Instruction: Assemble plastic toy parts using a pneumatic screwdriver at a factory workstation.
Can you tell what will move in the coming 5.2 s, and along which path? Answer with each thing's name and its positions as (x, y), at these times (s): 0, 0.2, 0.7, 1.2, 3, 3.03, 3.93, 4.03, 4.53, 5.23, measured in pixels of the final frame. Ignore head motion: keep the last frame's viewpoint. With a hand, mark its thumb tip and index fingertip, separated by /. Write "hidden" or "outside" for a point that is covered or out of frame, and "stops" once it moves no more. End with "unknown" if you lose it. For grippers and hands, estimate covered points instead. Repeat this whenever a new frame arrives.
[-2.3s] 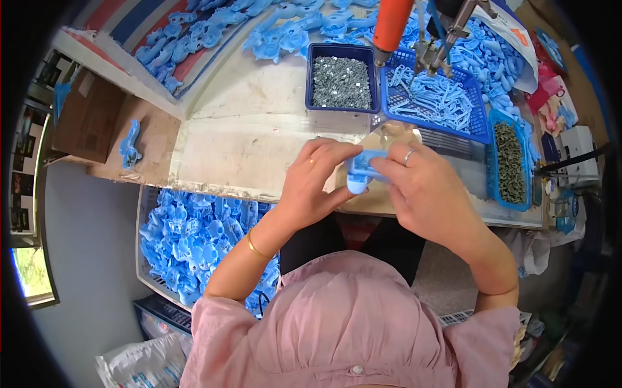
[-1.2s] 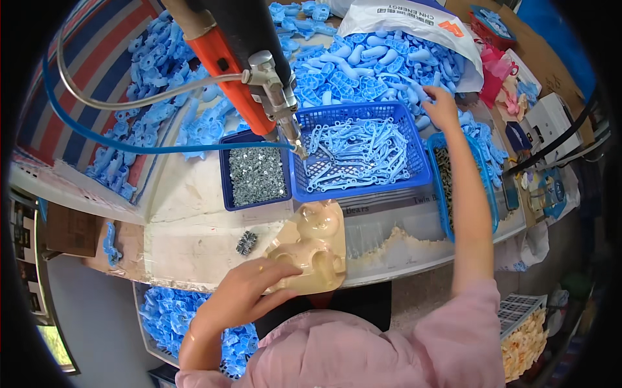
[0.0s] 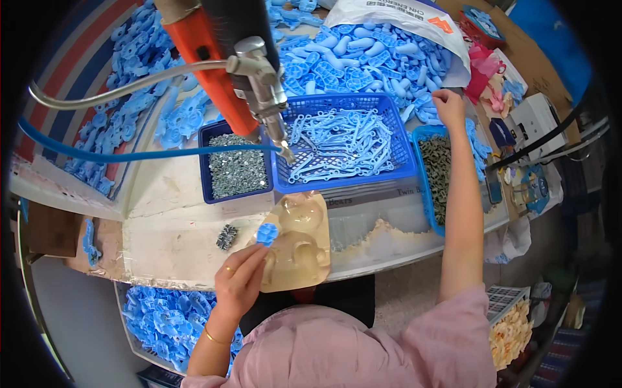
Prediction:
blue toy leg piece: (266, 235) (261, 240) (248, 270) (266, 271) hidden hidden hidden hidden hidden (250, 274)
blue toy leg piece: hidden hidden (369, 151) (337, 251) hidden hidden hidden hidden hidden hidden
blue toy leg piece: hidden hidden hidden hidden hidden hidden hidden hidden (335, 215) (305, 250)
left hand: (259, 261)/(264, 249) (256, 264)/(259, 253) (261, 290)/(267, 276) (275, 286)/(280, 281) (350, 278)/(362, 271) (347, 277)/(359, 269) (335, 270)/(346, 260) (334, 270)/(345, 261) (316, 242)/(317, 219) (276, 290)/(273, 274)
right hand: (434, 97)/(433, 95) (433, 102)/(430, 87) (373, 157)/(364, 145) (331, 253)/(329, 250) (453, 117)/(453, 103) (449, 116)/(450, 103) (387, 90)/(391, 86) (390, 92)/(395, 89) (343, 224)/(335, 218) (315, 278)/(299, 267)

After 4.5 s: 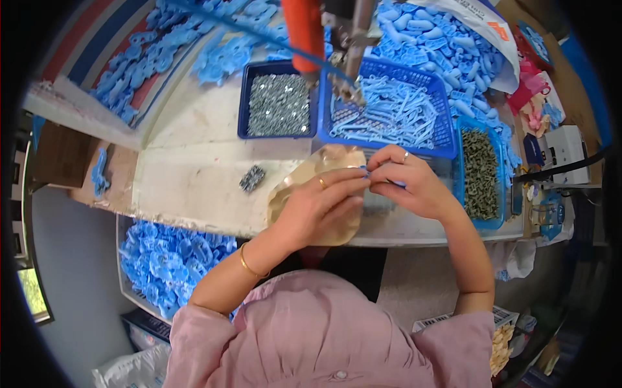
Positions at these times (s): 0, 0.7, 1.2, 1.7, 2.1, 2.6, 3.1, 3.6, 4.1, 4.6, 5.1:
blue toy body shell: hidden hidden (218, 64) (218, 54) (336, 163) (322, 192) (323, 193) (326, 196) (328, 187) stops
blue toy leg piece: hidden (286, 215) (280, 226) stops
blue toy leg piece: (374, 176) (335, 207) (338, 222) (336, 229) stops
thin blue linkage rod: hidden hidden hidden hidden hidden hidden hidden hidden (358, 182) (359, 194) (346, 200)
left hand: (350, 200)/(358, 175) (293, 245)/(295, 227) (244, 119)/(244, 103) (193, 89)/(203, 87) (262, 187)/(258, 153) (289, 229)/(287, 184) (289, 226)/(290, 182) (310, 219)/(314, 180) (338, 186)/(348, 175) (353, 211)/(361, 202) (341, 203)/(338, 203)
right hand: (380, 188)/(374, 179) (337, 240)/(324, 224) (350, 236)/(343, 225) (342, 219)/(339, 195) (335, 207)/(333, 187) (324, 231)/(307, 214) (326, 230)/(307, 212) (392, 104)/(392, 98) (364, 189)/(357, 175) (469, 141)/(470, 131) (463, 155)/(462, 149)

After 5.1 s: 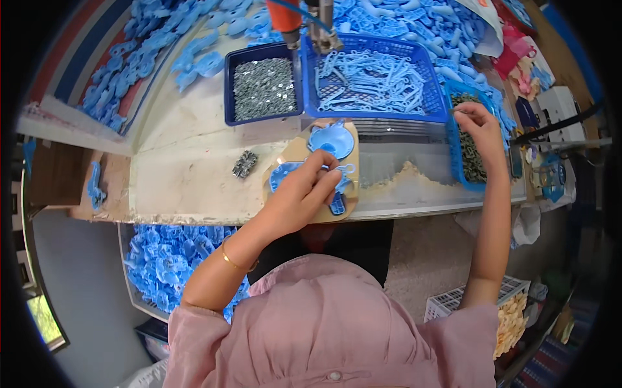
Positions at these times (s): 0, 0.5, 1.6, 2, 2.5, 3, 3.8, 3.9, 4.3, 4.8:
orange power screwdriver: (285, 15) (285, 15) (285, 15) (285, 15) (285, 15) outside (304, 27) (303, 29) (306, 75) (299, 95)
blue toy body shell: (321, 160) (321, 160) (318, 170) (316, 173) (312, 175) (310, 172) (310, 172) (310, 172) (309, 178) (308, 183)
thin blue linkage rod: (340, 170) (338, 188) (311, 176) stops
small metal spring: hidden (342, 179) (326, 179) stops
left hand: (336, 174)/(333, 175) (340, 187)/(329, 181) (296, 184)/(291, 162) (296, 186)/(293, 180) (291, 167)/(287, 162) (269, 104)/(261, 101) (302, 155)/(295, 145) (301, 158)/(295, 148) (300, 192)/(287, 152) (302, 199)/(286, 161)
right hand: (454, 116)/(453, 111) (350, 176)/(345, 173) (336, 172)/(336, 158) (337, 181)/(334, 173) (287, 120)/(286, 88) (255, 5)/outside (255, 80)/(251, 45) (257, 81)/(252, 48) (258, 126)/(258, 97) (259, 140)/(261, 130)

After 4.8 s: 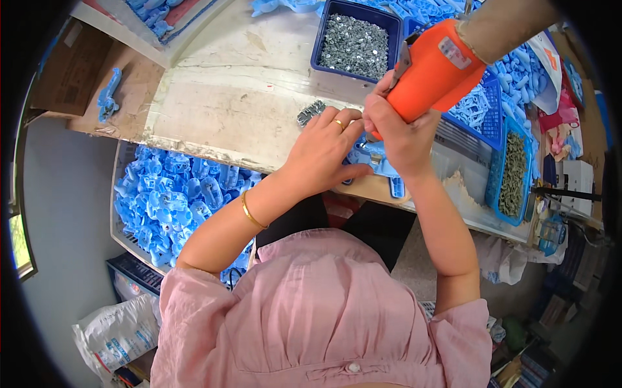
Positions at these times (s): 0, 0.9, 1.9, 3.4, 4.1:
orange power screwdriver: (432, 76) (440, 16) stops
black pneumatic screwdriver: (474, 39) (474, 39) (548, 113) outside outside
blue toy body shell: (377, 157) (399, 150) (402, 149) hidden hidden
blue toy leg piece: hidden hidden hidden (467, 142) (373, 157)
left hand: (363, 171)/(364, 127) (375, 180)/(385, 149) (386, 182)/(387, 167) (437, 184)/(449, 136) (367, 170)/(374, 147)

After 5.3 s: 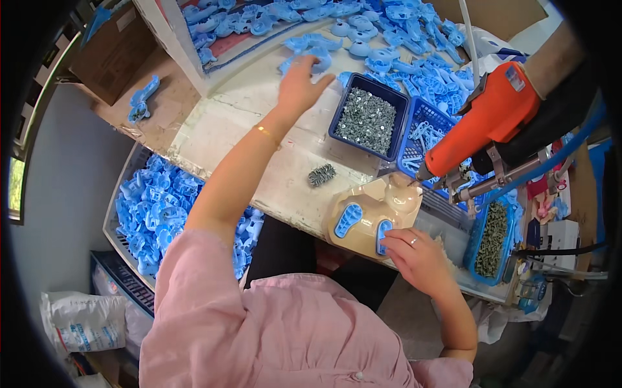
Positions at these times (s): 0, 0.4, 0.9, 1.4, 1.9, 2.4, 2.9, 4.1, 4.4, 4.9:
blue toy body shell: (306, 63) (365, 175) (383, 208) (381, 208) (385, 213) (390, 215) (383, 206) stops
thin blue linkage rod: hidden hidden hidden hidden hidden hidden (423, 233) (424, 240) (409, 238) (394, 238)
left hand: (327, 79)/(322, 65) (333, 201)/(327, 186) (344, 230)/(361, 188) (343, 230)/(361, 192) (359, 234)/(378, 205) (380, 235)/(398, 210) (408, 240)/(421, 211) (411, 241)/(406, 240) (407, 238)/(399, 232) (394, 245)/(393, 236)
right hand: (391, 254)/(385, 242) (385, 211)/(377, 196) (374, 240)/(371, 224) (381, 238)/(375, 224) (459, 168)/(457, 160) (459, 168)/(455, 161) (421, 235)/(423, 227) (462, 229)/(458, 226) (423, 236)/(416, 233) (410, 247)/(405, 239)

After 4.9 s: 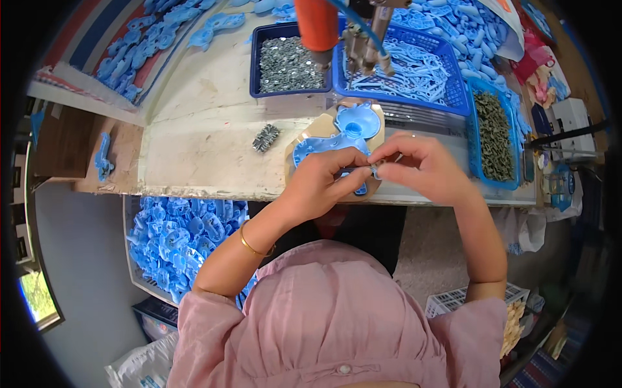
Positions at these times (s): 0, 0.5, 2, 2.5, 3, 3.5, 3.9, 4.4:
orange power screwdriver: (317, 23) hidden outside outside outside (372, 12) (355, 51) (354, 56)
blue toy body shell: (338, 143) (341, 150) (331, 150) (331, 150) (331, 150) (331, 150) (330, 158) (332, 157)
thin blue linkage rod: (358, 172) (335, 155) (326, 158) stops
small metal spring: (374, 170) (355, 156) stops
left hand: (366, 179)/(363, 169) (319, 163)/(316, 137) (282, 90)/(273, 86) (284, 71)/(279, 74) (315, 114)/(308, 108) (331, 142)/(324, 135) (323, 174)/(311, 126) (323, 175)/(313, 130)
right hand: (382, 175)/(374, 168) (358, 155)/(353, 138) outside (305, 9)/outside (298, 40)/(293, 12) (299, 62)/(295, 31) (293, 101)/(293, 75) (295, 98)/(297, 77)

